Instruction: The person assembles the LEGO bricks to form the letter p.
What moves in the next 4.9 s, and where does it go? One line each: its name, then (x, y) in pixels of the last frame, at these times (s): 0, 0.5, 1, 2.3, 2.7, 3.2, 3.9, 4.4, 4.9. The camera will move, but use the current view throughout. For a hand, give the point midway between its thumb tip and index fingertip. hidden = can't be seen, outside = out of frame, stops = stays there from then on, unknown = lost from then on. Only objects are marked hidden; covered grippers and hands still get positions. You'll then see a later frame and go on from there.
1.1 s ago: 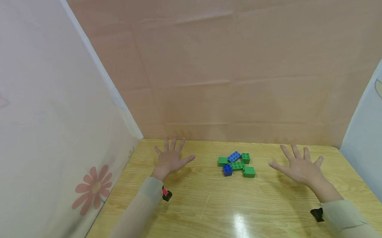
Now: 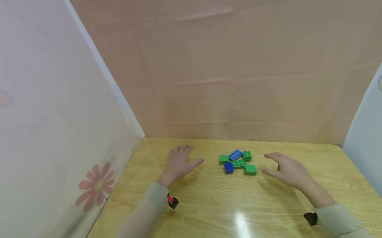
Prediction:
dark blue square brick: (229, 169) (229, 169) (229, 169) (229, 167) (229, 169) (231, 174) (234, 179) stops
green square brick: (250, 170) (250, 170) (250, 170) (251, 169) (251, 169) (253, 171) (255, 173) (250, 170) (242, 168)
left hand: (201, 154) (214, 163) (227, 169) (232, 170) (233, 171) (235, 176) (238, 182) stops
right hand: (268, 164) (259, 168) (254, 170) (251, 172) (252, 172) (255, 174) (256, 174) (252, 171) (245, 171)

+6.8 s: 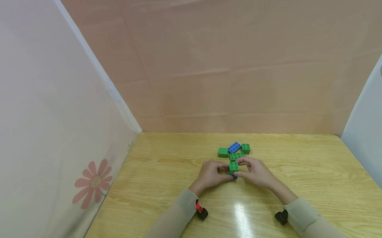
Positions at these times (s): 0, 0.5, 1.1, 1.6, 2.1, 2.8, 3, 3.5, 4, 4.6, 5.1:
right hand: (238, 170) (238, 170) (238, 170) (243, 169) (244, 161) (241, 157) (241, 156) (240, 158) (241, 159) (243, 157) (244, 156)

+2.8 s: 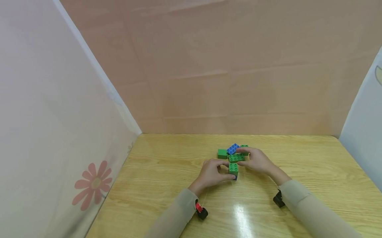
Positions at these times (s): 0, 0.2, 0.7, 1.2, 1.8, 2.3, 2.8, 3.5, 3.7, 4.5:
right hand: (240, 158) (240, 157) (240, 159) (240, 160) (242, 158) (243, 157) (242, 158) (242, 164) (242, 166) (241, 168)

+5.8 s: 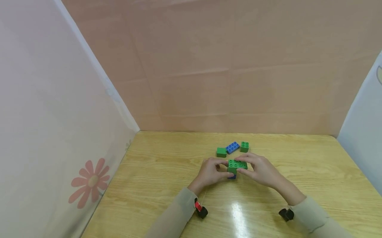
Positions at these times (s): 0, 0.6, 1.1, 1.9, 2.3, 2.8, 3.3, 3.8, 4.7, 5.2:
green square brick: (245, 147) (245, 147) (245, 147) (245, 147) (245, 147) (245, 147) (246, 146) (246, 144) (241, 146) (237, 153)
right hand: (240, 167) (245, 156) (247, 148) (250, 144) (250, 144) (249, 147) (250, 146) (250, 143) (245, 147) (241, 153)

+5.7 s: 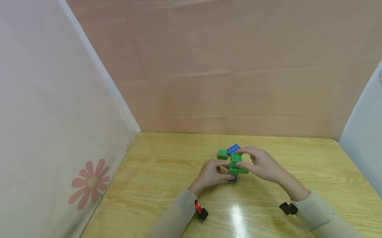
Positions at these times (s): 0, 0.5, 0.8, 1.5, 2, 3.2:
right hand: (240, 160) (239, 162) (238, 164) (238, 164) (243, 156) (237, 152)

